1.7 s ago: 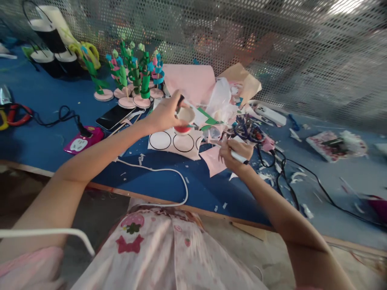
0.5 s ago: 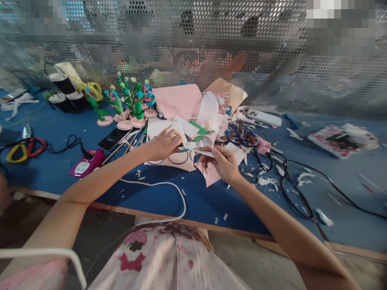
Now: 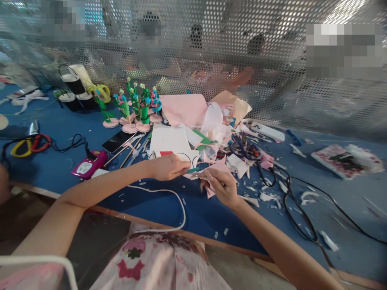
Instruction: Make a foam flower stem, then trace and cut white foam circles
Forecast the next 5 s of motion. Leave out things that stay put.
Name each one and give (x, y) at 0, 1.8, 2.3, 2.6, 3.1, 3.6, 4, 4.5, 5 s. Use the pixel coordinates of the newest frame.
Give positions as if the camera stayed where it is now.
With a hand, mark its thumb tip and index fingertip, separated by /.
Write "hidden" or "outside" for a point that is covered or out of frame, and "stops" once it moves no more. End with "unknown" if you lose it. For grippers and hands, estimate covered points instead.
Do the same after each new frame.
white foam sheet with traced circles: (171, 145) (171, 145) (171, 145) (171, 145) (172, 150) (171, 116) (176, 102) (170, 98) (167, 100)
red and white paper cup: (167, 156) (177, 123) (183, 128) (205, 122) stops
white marker with black cap: (196, 175) (224, 157) (221, 162) stops
left hand: (188, 172)/(182, 174) (176, 106)/(180, 100) (168, 111)/(172, 116) (164, 138)/(153, 125) (166, 142)/(165, 125) (164, 112)/(162, 95) (169, 107)/(157, 88) (171, 107)/(149, 89) (169, 104)/(149, 90)
right hand: (207, 177)/(197, 177) (210, 160)/(211, 156) (210, 161)/(210, 153) (199, 166)/(199, 153) (195, 169)/(195, 154) (204, 162)/(206, 152) (211, 161)/(221, 158) (220, 157)/(222, 149) (221, 161)/(220, 149)

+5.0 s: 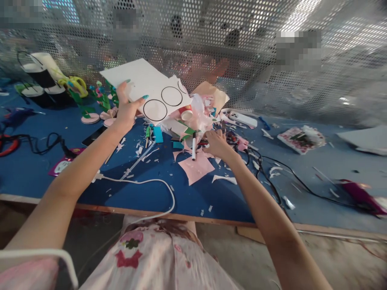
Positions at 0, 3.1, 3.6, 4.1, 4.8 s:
white foam sheet with traced circles: (147, 89) (156, 70) (174, 95) (170, 102) (184, 141)
red-handled scissors: hidden (195, 138) (205, 129) (217, 119) (231, 118)
green foam piece: (189, 132) (188, 116) (193, 116) (200, 116) (200, 116)
left hand: (150, 95)/(128, 81) (148, 102)/(137, 91) (159, 110)/(153, 106) (163, 108)/(160, 106) (174, 124)/(176, 120)
right hand: (204, 148)/(203, 138) (182, 131)/(184, 122) unknown

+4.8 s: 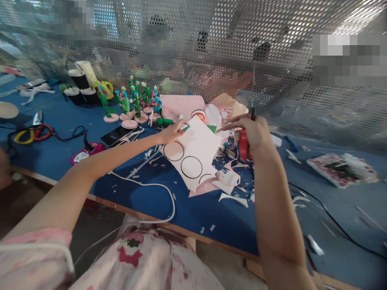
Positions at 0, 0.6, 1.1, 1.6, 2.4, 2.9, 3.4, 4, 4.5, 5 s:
red-handled scissors: (247, 133) (234, 135) (232, 135) (227, 125) (220, 127) (220, 128) (216, 129) (211, 129) (211, 128) (228, 137)
blue foam flower on pink base: (162, 122) (159, 115) (157, 112) (157, 110) (156, 107) (157, 110) (154, 113) (150, 109) stops
left hand: (186, 132)/(189, 128) (151, 126)/(151, 121) (155, 129)/(154, 122) unknown
right hand: (231, 124)/(230, 123) (220, 133)/(218, 132) (218, 133)/(217, 133) (225, 131)/(225, 129) (213, 131)/(216, 132) (213, 132)/(216, 131) (212, 134)/(214, 132) (212, 137)/(213, 134) (213, 138)/(200, 136) (214, 134)/(217, 133)

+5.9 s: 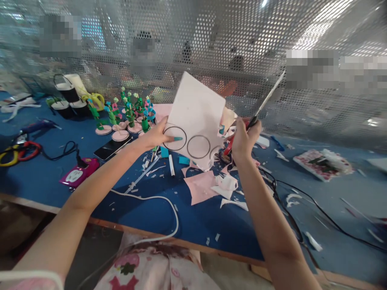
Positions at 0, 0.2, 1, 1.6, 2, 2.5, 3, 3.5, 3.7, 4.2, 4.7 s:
white foam sheet with traced circles: (195, 119) (173, 88) (184, 90) (187, 91) (189, 93) (191, 97) (165, 70) (187, 90) (189, 94) (189, 101) (188, 99)
red-handled scissors: (236, 124) (237, 118) (202, 136) (203, 138) (204, 138) (202, 136) (203, 134) (204, 136) stops
left hand: (180, 140)/(178, 119) (169, 118)/(155, 96) (173, 123)/(158, 102) (179, 126)/(163, 107) (182, 132)/(165, 109) (179, 132)/(161, 110) (162, 112)/(143, 91) (173, 124)/(160, 104) (175, 125)/(161, 106) (175, 129)/(166, 111) (179, 134)/(165, 114)

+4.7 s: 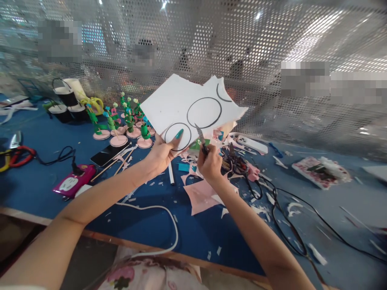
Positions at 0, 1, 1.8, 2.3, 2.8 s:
white foam sheet with traced circles: (190, 109) (195, 117) (202, 126) stops
left hand: (179, 141)/(165, 121) (187, 147)/(172, 128) (192, 155)/(173, 133) stops
right hand: (201, 150)/(201, 150) (202, 151)/(201, 153) (199, 159)/(200, 164) unknown

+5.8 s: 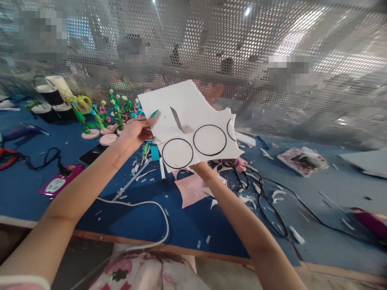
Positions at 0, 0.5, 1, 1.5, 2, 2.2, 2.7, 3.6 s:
white foam sheet with traced circles: (187, 125) (184, 126) (174, 116) (158, 82) (171, 89) (170, 93) (161, 131) (163, 143)
red-handled scissors: (180, 126) (180, 124) (180, 122) (204, 130) (189, 133) (187, 133) (181, 146) (190, 155)
left hand: (154, 119)/(151, 120) (149, 112)/(151, 115) (139, 101)/(138, 99) (132, 100)/(132, 94) (147, 111)/(141, 101) (149, 116)/(142, 104) (155, 145)/(153, 139) (154, 157)/(137, 136)

